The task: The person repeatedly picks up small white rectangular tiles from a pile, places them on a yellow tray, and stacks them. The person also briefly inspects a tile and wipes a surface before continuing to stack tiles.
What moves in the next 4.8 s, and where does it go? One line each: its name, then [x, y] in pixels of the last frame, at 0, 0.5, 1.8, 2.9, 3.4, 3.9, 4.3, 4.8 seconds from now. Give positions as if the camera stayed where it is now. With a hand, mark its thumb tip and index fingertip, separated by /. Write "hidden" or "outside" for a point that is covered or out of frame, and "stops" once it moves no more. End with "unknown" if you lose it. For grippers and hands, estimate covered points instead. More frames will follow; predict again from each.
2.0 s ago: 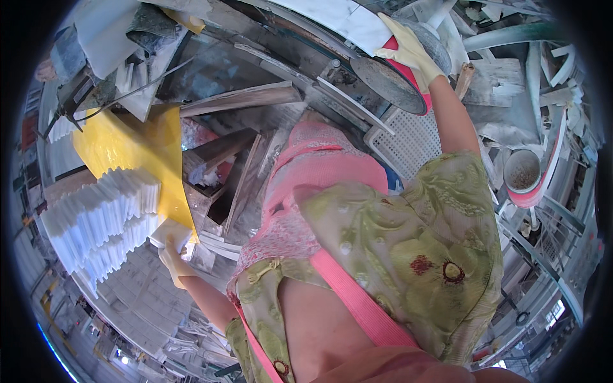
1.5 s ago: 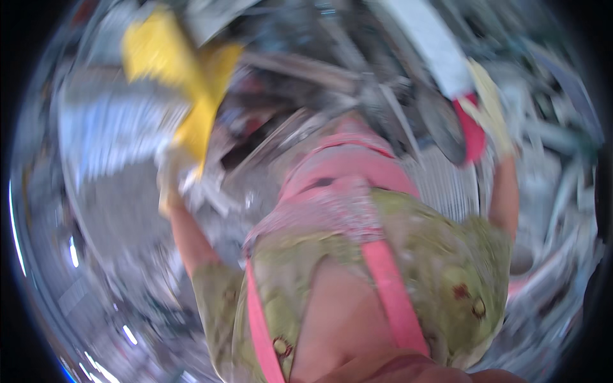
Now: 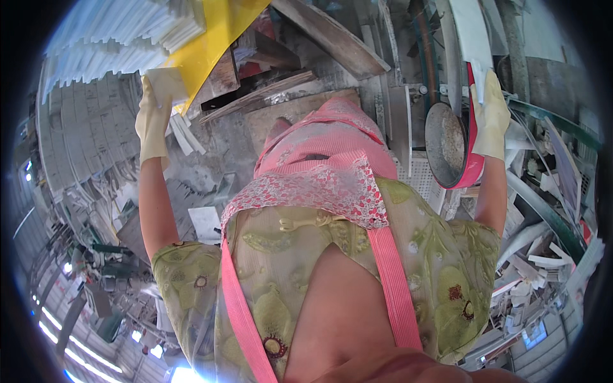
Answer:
stack of small white tiles: [167, 86] [154, 86] hidden [168, 90] [166, 91] [182, 79] [168, 90] [164, 94]
small white tile: [481, 84] [211, 42] hidden hidden hidden hidden hidden hidden
small white tile: hidden hidden hidden [465, 21] [229, 36] [187, 63] hidden hidden
left hand: [169, 90]/[144, 75] [162, 83]/[163, 75] unknown
right hand: [480, 90]/[496, 77] [208, 48]/[206, 41] [479, 70]/[499, 53] [463, 33]/[466, 18] [236, 37]/[239, 30] [185, 63]/[180, 54] [373, 6]/[366, 5] outside

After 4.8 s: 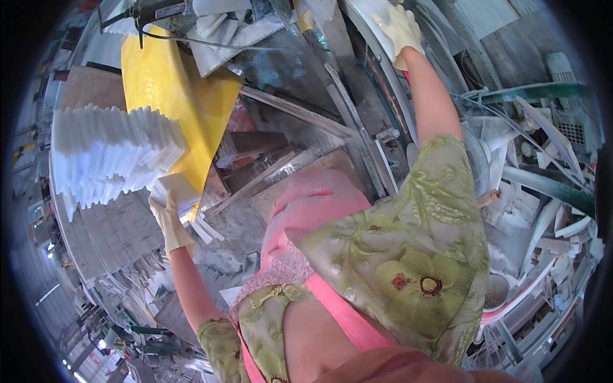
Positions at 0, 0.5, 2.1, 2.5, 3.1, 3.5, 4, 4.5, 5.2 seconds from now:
stack of small white tiles: [175, 194] [175, 195] [174, 189] [180, 188] [186, 187] [183, 186] [182, 195] [184, 191] [182, 180]
small white tile: hidden [414, 58] [405, 61] [373, 58] [176, 170] hidden hidden hidden hidden
left hand: [170, 188]/[149, 194] [168, 190]/[149, 195] [167, 180]/[151, 185] [178, 172]/[161, 174] [179, 170]/[162, 173] [171, 178]/[161, 171] [176, 177]/[165, 168] [179, 174]/[168, 171] [184, 173]/[159, 177]
right hand: [377, 20]/[389, 9] [363, 31]/[376, 11] [412, 73]/[410, 49] [359, 59]/[364, 53] [175, 191]/[174, 173] [212, 188]/[209, 170] [206, 194]/[208, 186] [190, 212]/[207, 176] [239, 185]/[236, 175]

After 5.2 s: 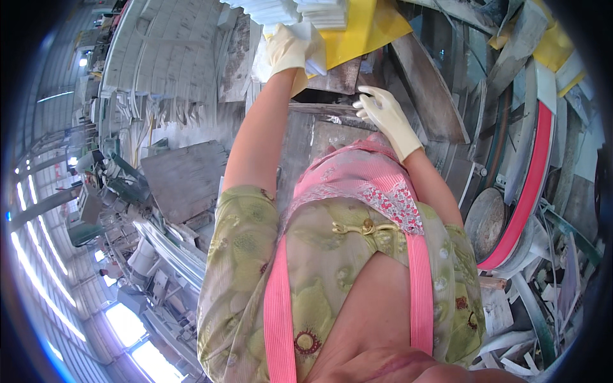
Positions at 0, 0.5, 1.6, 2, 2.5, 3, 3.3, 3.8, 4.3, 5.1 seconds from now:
stack of small white tiles: [305, 50] [295, 53] [284, 44] [287, 49] [294, 55] [253, 68] [217, 74] [215, 66] [219, 39] [217, 32]
left hand: [315, 46]/[282, 31] [309, 65]/[309, 19] [283, 42]/[283, 37] [274, 44]/[283, 37] [236, 137]/[242, 129] [213, 174]/[222, 171] [187, 132]/[197, 131] [174, 35]/[181, 30] [174, 64]/[174, 67] [173, 69]/[174, 71]
right hand: [360, 97]/[359, 89] [358, 38]/[348, 30] [306, 59]/[279, 21] [314, 63]/[272, 31] [321, 61]/[294, 28] [282, 72]/[255, 34] [239, 81]/[227, 49] [222, 76]/[223, 48] [228, 46]/[223, 31] [225, 37]/[222, 26]

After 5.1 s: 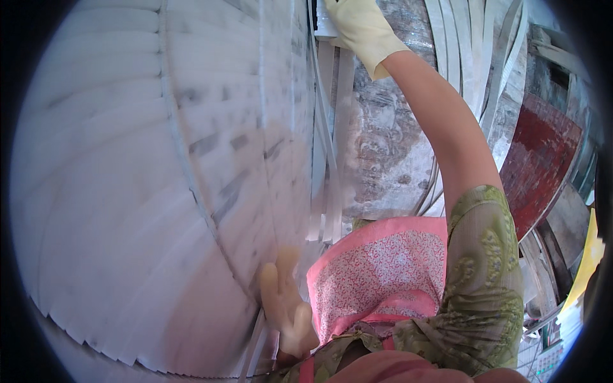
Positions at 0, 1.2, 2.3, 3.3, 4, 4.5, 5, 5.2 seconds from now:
stack of small white tiles: [327, 19] [340, 32] stops
thin white strip: [323, 124] [299, 121] hidden [306, 120] stops
left hand: [305, 308]/[256, 263] [320, 105]/[323, 99] [304, 81]/[311, 70] [352, 145]/[352, 138] [395, 291]/[395, 281] [383, 277]/[378, 265] [456, 293]/[452, 280] [478, 317]/[477, 307]
right hand: [335, 33]/outside [356, 24]/outside [353, 33]/outside [412, 238]/[409, 204] [486, 294]/[488, 282] [464, 302]/[465, 296] [458, 293]/[455, 289] [480, 292]/[477, 289]

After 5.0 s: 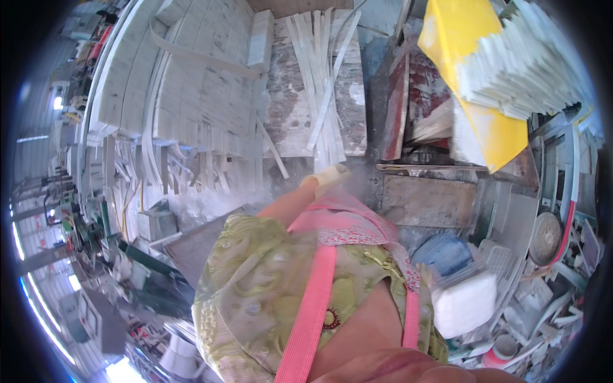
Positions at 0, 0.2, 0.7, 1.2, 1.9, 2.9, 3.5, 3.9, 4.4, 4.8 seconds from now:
small white tile: hidden hidden hidden hidden hidden [569, 174] [571, 169] [510, 134] [494, 140] [524, 145]
left hand: [350, 177]/[349, 177] [402, 209]/[400, 205] [496, 250]/[490, 247] [546, 235]/[539, 236] [558, 190]/[551, 188] [552, 184]/[546, 182] [542, 183]/[536, 174] [518, 131]/[498, 131] [499, 138]/[487, 132] [517, 142]/[507, 133]
right hand: [419, 263]/[416, 264] [446, 252]/[442, 253] [488, 265]/[484, 259] [536, 263]/[533, 258] [558, 205]/[570, 191] [562, 187]/[571, 167] [573, 167]/[569, 164] [507, 140]/[507, 119] [517, 147]/[510, 134] [529, 165]/[538, 133]

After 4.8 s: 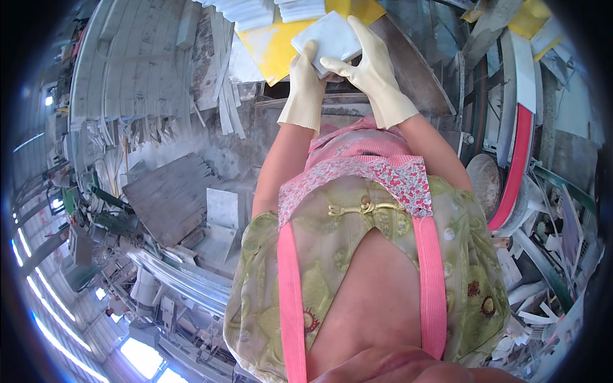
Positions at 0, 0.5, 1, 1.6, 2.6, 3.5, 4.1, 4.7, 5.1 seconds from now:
small white tile: [328, 42] [342, 41] [353, 47] [328, 48] [261, 49] [261, 53] [263, 47] [266, 45] [275, 48]
small white tile: hidden hidden hidden hidden hidden [521, 88] [525, 67] [298, 33] hidden
left hand: [310, 42]/[317, 38] [316, 38]/[339, 30] [340, 45]/[339, 31] [323, 46]/[305, 40] [269, 37]/[252, 39] [270, 38]/[250, 43] [282, 40]/[271, 44] [285, 28]/[284, 35] [289, 33]/[269, 36]
right hand: [323, 60]/[348, 20] [374, 42]/[375, 9] [377, 31]/[372, 10] [389, 32]/[380, 29] [520, 118]/[534, 108] [512, 94]/[522, 76] [522, 76]/[524, 75] [273, 49]/[285, 35] [387, 37]/[381, 31]

